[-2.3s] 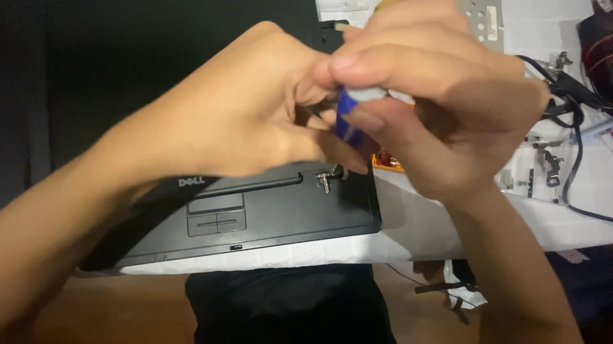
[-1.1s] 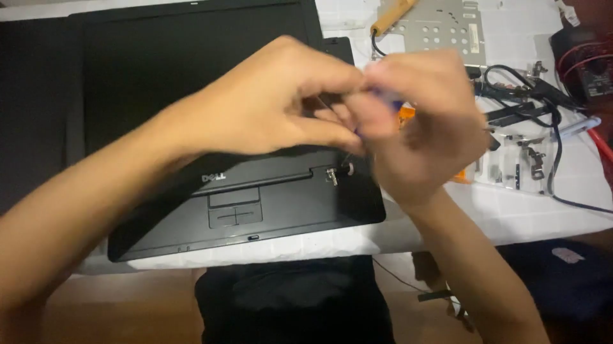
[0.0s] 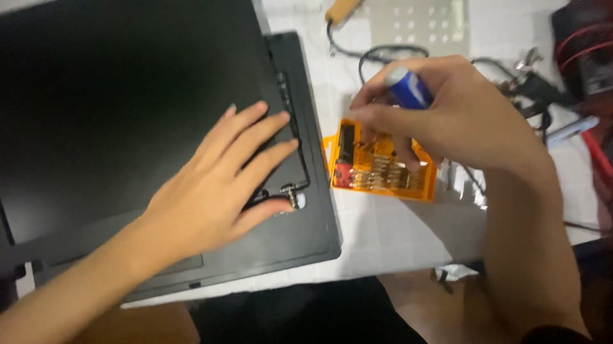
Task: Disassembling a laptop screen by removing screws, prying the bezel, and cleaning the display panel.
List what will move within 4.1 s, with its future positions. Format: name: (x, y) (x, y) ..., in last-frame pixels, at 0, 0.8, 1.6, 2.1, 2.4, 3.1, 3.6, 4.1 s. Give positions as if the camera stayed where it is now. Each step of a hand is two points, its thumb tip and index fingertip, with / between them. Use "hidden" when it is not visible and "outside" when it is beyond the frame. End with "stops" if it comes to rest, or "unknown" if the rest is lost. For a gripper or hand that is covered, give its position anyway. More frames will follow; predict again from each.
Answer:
blue screwdriver with grey cap: (421, 103) (370, 148) (356, 170) (395, 139) (315, 145) (86, 250) (90, 255) (92, 236)
small metal screw: hidden hidden hidden hidden hidden outside (2, 286) hidden
left hand: (294, 214)/(291, 150) (273, 174)/(273, 138) (261, 162)/(262, 131) (42, 189)/outside (30, 228)/outside outside outside (15, 343)/(38, 328)
right hand: (357, 120)/(359, 131) (352, 159)/(351, 158) (350, 178)/(359, 168) (352, 159)/(376, 160) (278, 174)/(301, 171) (15, 258)/(50, 235) (37, 262)/(60, 249) (42, 232)/(57, 230)

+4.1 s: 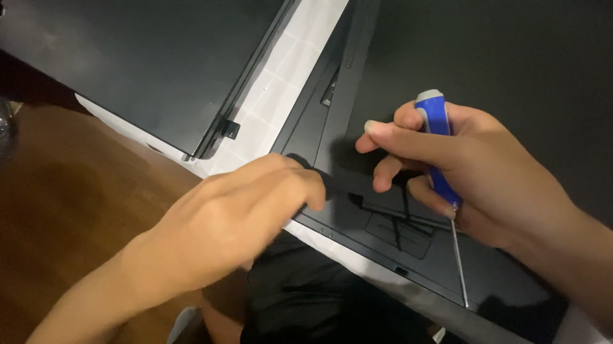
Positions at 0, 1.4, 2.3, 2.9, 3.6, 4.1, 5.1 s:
blue screwdriver with grey cap: (443, 174) (351, 117) (370, 215) (363, 232) (346, 207) (347, 255) hidden
left hand: (274, 205)/(312, 211) (338, 192)/(337, 183) (328, 204)/(336, 185) (360, 212)/(347, 176) (434, 176)/(410, 164) (440, 241)/(450, 182) (406, 202)/(376, 176)
right hand: (370, 130)/(410, 143) (304, 88)/(308, 45) (348, 254)/(280, 158) (315, 241)/(283, 175) unknown

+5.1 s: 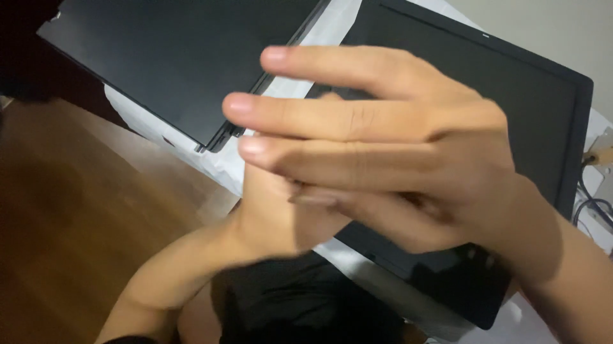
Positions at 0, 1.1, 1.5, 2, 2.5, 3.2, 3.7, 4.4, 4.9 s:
blue screwdriver with grey cap: hidden hidden hidden (312, 164) (337, 157) (337, 134) (290, 137) (286, 128) outside
black Dell laptop screen panel: (450, 129) (450, 129) (450, 129) (450, 129) (450, 129) (450, 129) (460, 132) (470, 131) (463, 128)
left hand: (365, 184)/(342, 160) (338, 201)/(331, 185) (287, 176)/(287, 157) (311, 173)/(301, 161) (334, 179)/(323, 163) (336, 176)/(293, 173) (319, 201)/(288, 153) (301, 186)/(295, 149) (392, 40)/(359, 13)
right hand: (344, 150)/(263, 144) (351, 186)/(288, 163) (278, 162)/(261, 140) (303, 168)/(278, 122) (312, 174)/(318, 130) (313, 163)/(325, 93) (573, 188)/(580, 165) (571, 199)/(590, 172) (579, 210)/(611, 180)

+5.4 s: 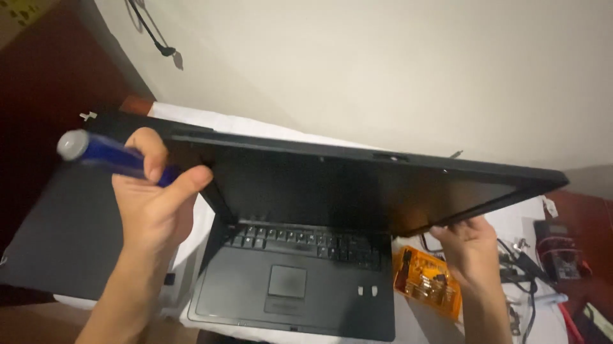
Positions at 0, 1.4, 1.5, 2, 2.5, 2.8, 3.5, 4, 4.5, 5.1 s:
blue screwdriver with grey cap: (144, 167) (154, 96) (154, 92) (195, 102) (197, 104) (193, 126) (219, 199) (192, 193) (146, 148) (162, 69)
black Dell laptop screen panel: (335, 191) (318, 107) (314, 110) (329, 113) (336, 114) (318, 169) (307, 244) (293, 236) (263, 225) (256, 210)
slim translucent spray bottle: hidden hidden hidden hidden hidden hidden hidden hidden (407, 159) (391, 171)
right hand: (432, 230)/(439, 214) (446, 135)/(431, 113) (430, 129)/(420, 106) (430, 141)/(422, 125) (436, 142)/(431, 122) (417, 171)/(409, 175) (390, 245)/(393, 236) (389, 172)/(381, 168) (401, 166)/(396, 143) (393, 173)/(371, 163)

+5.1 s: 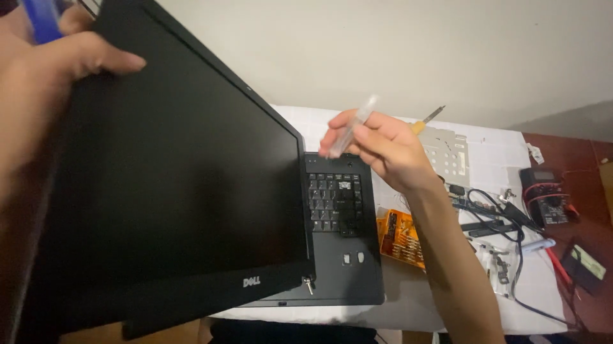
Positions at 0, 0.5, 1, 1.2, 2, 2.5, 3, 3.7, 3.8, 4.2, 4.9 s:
blue screwdriver with grey cap: (46, 27) (52, 22) (58, 17) (59, 11) (51, 12) (59, 25) hidden hidden hidden (69, 88) (170, 186)
black Dell laptop screen panel: (192, 182) (193, 187) (186, 191) (192, 189) (189, 186) (189, 186) (181, 185) (180, 185) (181, 184) (194, 190) (272, 223)
slim translucent spray bottle: (353, 127) (305, 129) (253, 109) hidden hidden hidden hidden hidden hidden hidden (390, 183)
left hand: (132, 59)/(73, 32) (162, 45)/(110, 41) (156, 48)/(89, 47) (158, 45)/(72, 47) (152, 49)/(46, 39) (153, 55)/(89, 58) (136, 66)/(82, 62) (140, 67)/(101, 65) (139, 65)/(96, 63) (134, 99)/(90, 107) (189, 191)/(165, 204)
right hand: (355, 129)/(333, 122) (310, 126)/(292, 135) (252, 75)/(267, 134) (223, 55)/(262, 105) (229, 90)/(259, 149) (278, 130)/(285, 183) (309, 139)/(323, 172) (294, 153)/(302, 193) (267, 143)/(291, 178) (368, 157)/(352, 179) (389, 179)/(376, 187)

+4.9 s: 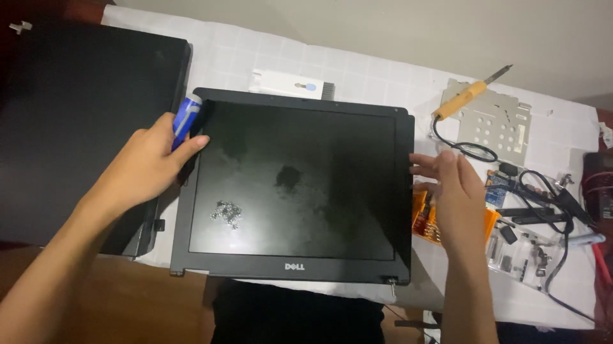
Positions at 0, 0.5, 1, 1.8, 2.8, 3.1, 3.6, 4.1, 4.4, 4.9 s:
blue screwdriver with grey cap: (181, 131) (185, 77) (217, 77) hidden (283, 85) stops
slim translucent spray bottle: (446, 153) (418, 90) (427, 66) (388, 94) (398, 98) stops
white multi-function cleaning brush: (292, 85) (292, 85) (292, 85) (295, 66) (395, 249) (411, 157) (424, 260) (415, 228) (405, 258) (398, 248)
left hand: (203, 139)/(175, 152) (193, 84)/(185, 72) (219, 77)/(217, 59) (288, 65)/(289, 48) (398, 263)/(407, 237) (417, 186)/(415, 164) (406, 258)/(431, 235) (410, 235)/(418, 213) (404, 261)/(416, 227) (411, 254)/(411, 226)
right hand: (446, 148)/(423, 156) (416, 99)/(414, 78) (430, 63)/(418, 57) (404, 94)/(396, 85) (423, 141)/(412, 113) stops

